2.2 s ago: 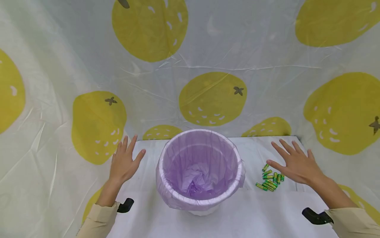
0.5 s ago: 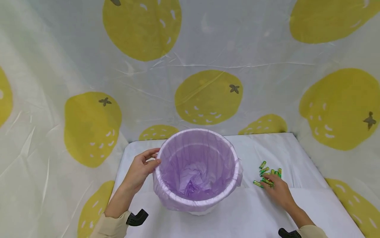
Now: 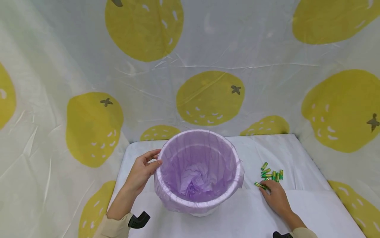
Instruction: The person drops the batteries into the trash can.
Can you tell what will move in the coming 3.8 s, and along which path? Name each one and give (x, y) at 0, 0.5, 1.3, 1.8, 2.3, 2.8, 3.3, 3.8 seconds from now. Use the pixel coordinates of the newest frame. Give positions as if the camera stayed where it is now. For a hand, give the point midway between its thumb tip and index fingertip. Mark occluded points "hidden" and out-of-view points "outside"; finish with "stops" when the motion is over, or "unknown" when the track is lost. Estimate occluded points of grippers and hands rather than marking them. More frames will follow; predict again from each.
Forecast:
green and gold battery: (261, 186) (261, 186) (266, 176) (263, 170) (262, 160) (258, 153) (248, 144) (230, 139)
right hand: (264, 187) (264, 187) (270, 178) (268, 172) (267, 163) (262, 155) (252, 146) (234, 141)

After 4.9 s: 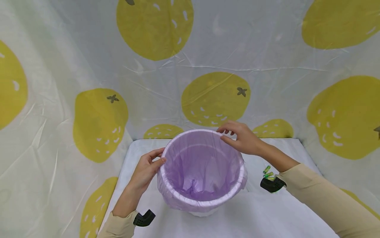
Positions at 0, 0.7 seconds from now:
right hand: (224, 135) (237, 142)

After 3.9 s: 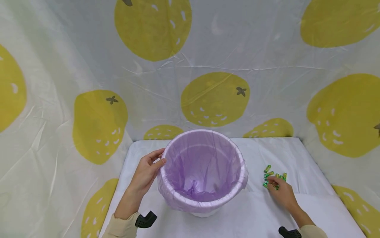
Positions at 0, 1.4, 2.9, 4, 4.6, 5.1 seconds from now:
green and gold battery: (267, 186) (270, 185) (269, 167) (264, 154) (261, 147) (255, 142)
right hand: (273, 183) (271, 185) (270, 167) (264, 155) (261, 148) (254, 144)

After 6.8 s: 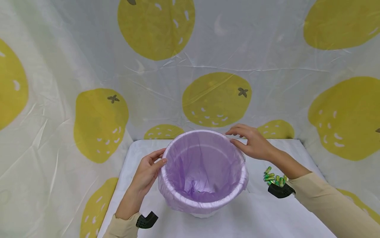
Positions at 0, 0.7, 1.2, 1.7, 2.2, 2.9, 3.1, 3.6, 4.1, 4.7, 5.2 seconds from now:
right hand: (234, 139) (244, 143) (252, 145) (260, 149) (265, 154) (269, 165) (271, 168) (279, 178) (278, 183) (278, 184) (281, 182)

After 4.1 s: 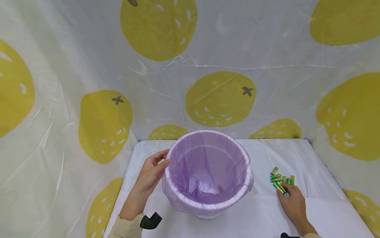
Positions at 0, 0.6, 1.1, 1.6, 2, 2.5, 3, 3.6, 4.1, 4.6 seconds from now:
green and gold battery: (278, 188) (278, 187) (280, 186) (282, 182) (280, 176) (277, 169) (272, 162) (266, 149) (256, 143) (243, 142)
right hand: (285, 189) (285, 190) (288, 189) (287, 183) (285, 177) (279, 170) (274, 163) (268, 150) (259, 145) (244, 144)

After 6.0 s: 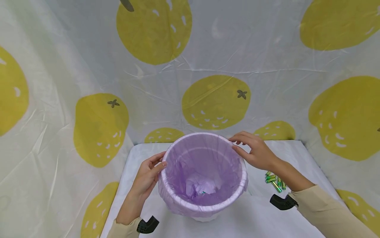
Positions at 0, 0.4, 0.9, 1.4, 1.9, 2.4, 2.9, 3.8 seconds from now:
right hand: (236, 145) (244, 147) (254, 149) (261, 153) (267, 157) (270, 164) (274, 171) (281, 188)

